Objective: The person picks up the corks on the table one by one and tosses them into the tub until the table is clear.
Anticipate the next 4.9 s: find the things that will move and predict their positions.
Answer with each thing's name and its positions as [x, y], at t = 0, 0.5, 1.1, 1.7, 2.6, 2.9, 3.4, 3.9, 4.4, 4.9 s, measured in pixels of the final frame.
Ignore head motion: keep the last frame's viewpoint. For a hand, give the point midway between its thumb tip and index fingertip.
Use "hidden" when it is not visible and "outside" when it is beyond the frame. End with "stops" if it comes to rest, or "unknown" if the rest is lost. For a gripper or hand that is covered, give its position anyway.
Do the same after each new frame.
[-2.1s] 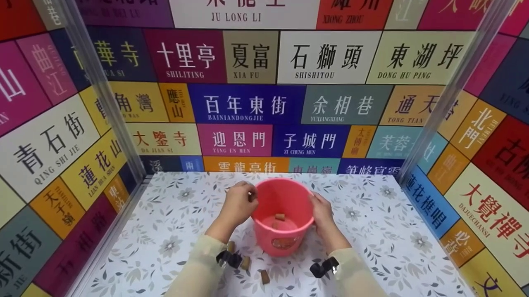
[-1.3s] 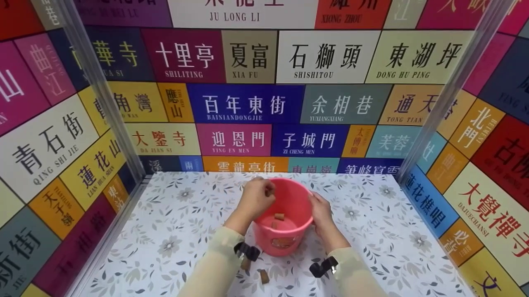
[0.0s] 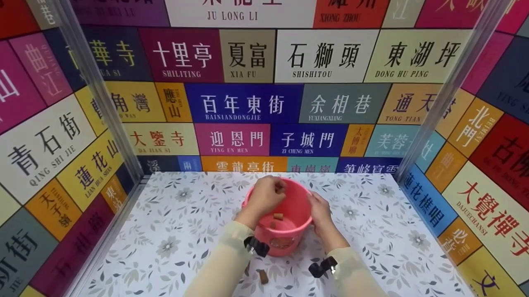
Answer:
left hand: [289, 187] [287, 186] [287, 196] [284, 210] [273, 232] [262, 233] [250, 234] [246, 235] [242, 239] [240, 240]

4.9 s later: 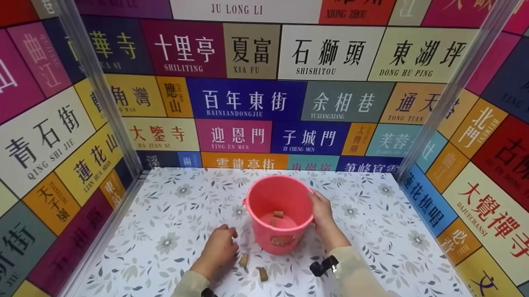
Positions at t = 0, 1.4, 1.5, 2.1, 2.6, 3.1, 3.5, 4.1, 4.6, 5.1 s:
left hand: [240, 237] [239, 241] [239, 242] [240, 238] [236, 235] [234, 224] [235, 218] [240, 206] [243, 198] [254, 192]

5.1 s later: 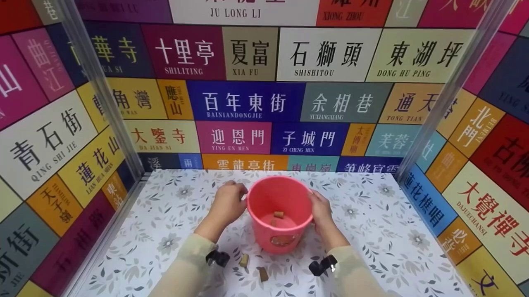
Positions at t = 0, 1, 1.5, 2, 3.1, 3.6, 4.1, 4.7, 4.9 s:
left hand: [253, 192] [272, 190] [281, 188] [283, 189] [282, 192] [278, 201] [276, 215] [266, 226] [264, 229]

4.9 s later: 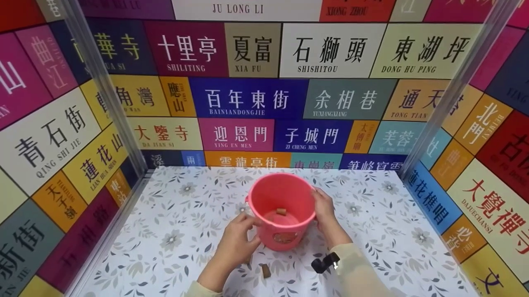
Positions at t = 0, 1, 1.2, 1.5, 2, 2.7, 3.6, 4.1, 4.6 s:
left hand: [267, 226] [256, 240] [257, 241] [257, 244] [257, 248] [256, 253] [256, 252] [256, 247] [251, 238]

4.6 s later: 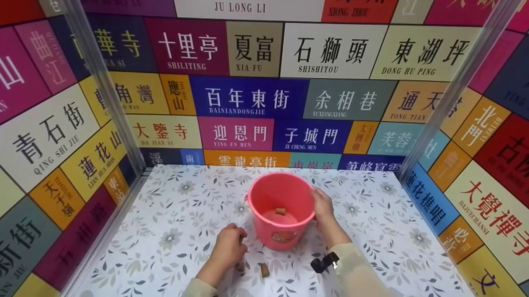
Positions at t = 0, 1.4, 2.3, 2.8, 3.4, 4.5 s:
small tan cork: [241, 240] hidden hidden hidden hidden [275, 184]
left hand: [250, 237] [241, 203] [251, 189] [257, 183] [268, 183] [282, 182]

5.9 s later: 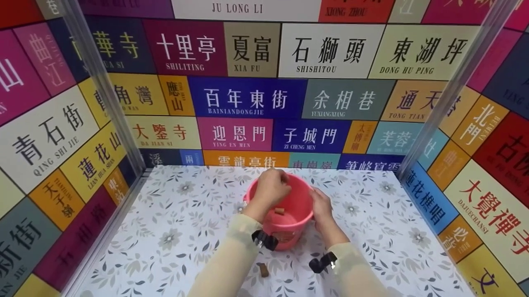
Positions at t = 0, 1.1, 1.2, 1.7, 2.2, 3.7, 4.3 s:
left hand: [294, 180] [295, 193] [295, 196] [293, 209] [288, 225] [277, 253] [274, 259]

